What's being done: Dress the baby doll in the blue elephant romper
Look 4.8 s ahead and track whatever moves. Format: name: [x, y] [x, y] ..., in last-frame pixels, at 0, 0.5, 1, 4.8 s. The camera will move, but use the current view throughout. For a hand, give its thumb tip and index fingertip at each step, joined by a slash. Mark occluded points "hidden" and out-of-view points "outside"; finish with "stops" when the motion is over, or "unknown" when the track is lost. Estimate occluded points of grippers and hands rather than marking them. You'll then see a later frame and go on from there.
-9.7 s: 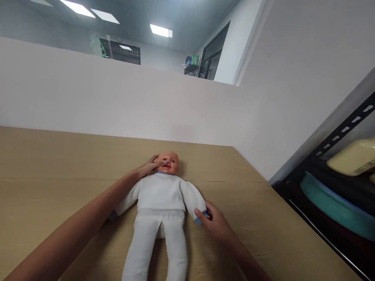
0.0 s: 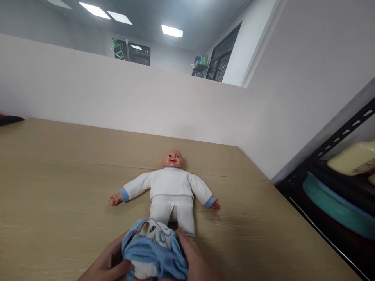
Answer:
blue elephant romper: [154, 250] [169, 265] [186, 276] [181, 263]
left hand: [133, 254]/[143, 234] [167, 268]/[166, 220] [178, 271]/[187, 255] outside/[176, 261]

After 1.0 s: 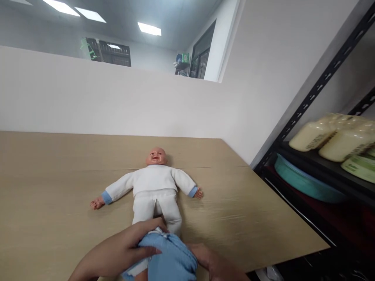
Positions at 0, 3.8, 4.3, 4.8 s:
blue elephant romper: [166, 257] [164, 249] [159, 236] [158, 238]
left hand: [157, 254]/[167, 239] [152, 269]/[157, 247] [155, 255]/[159, 240] [128, 254]/[126, 252]
right hand: outside/[178, 255] [176, 252]/[174, 247] [179, 242]/[169, 226] [172, 218]/[175, 220]

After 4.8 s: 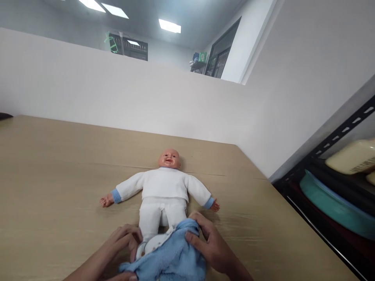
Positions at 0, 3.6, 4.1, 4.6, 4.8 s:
blue elephant romper: [169, 255] [166, 201] [164, 204] [161, 206] [159, 208]
left hand: [137, 273]/[133, 265] [149, 184]/[151, 188] unknown

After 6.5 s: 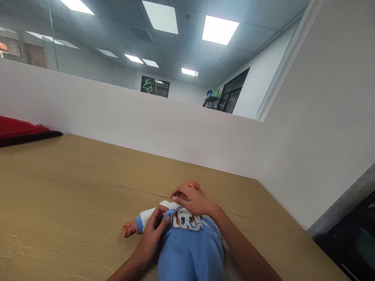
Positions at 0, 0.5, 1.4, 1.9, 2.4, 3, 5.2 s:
baby doll in white clothes: [187, 226] [186, 220] [183, 223] [184, 228] [183, 228] [183, 228] [180, 227]
blue elephant romper: [190, 247] [190, 239] [179, 237] [179, 242] [176, 245] [180, 248] [180, 248]
left hand: [172, 214]/[170, 218] [170, 217]/[169, 215] [165, 199]/[163, 203] [169, 205]/[159, 207] [152, 221]/[151, 217] [143, 216]/[138, 216] [202, 210]/[200, 212]
right hand: [175, 199]/[173, 200] [159, 213]/[154, 208] [168, 217]/[170, 216] [170, 196]/[168, 201] [171, 195]/[172, 194] [182, 213]/[184, 207] [210, 219]/[204, 218]

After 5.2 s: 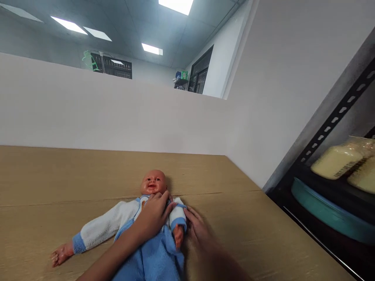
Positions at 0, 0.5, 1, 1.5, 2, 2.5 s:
left hand: [173, 203]/[171, 205] [167, 197]/[167, 198] [160, 200]/[167, 197] [140, 214]/[141, 210] [134, 218]/[131, 224] [137, 221]/[132, 226]
right hand: [182, 208]/[178, 208] [176, 199]/[170, 206] [196, 226]/[189, 220] [195, 211]/[192, 205] [172, 227]/[179, 233] [181, 210]/[186, 214]

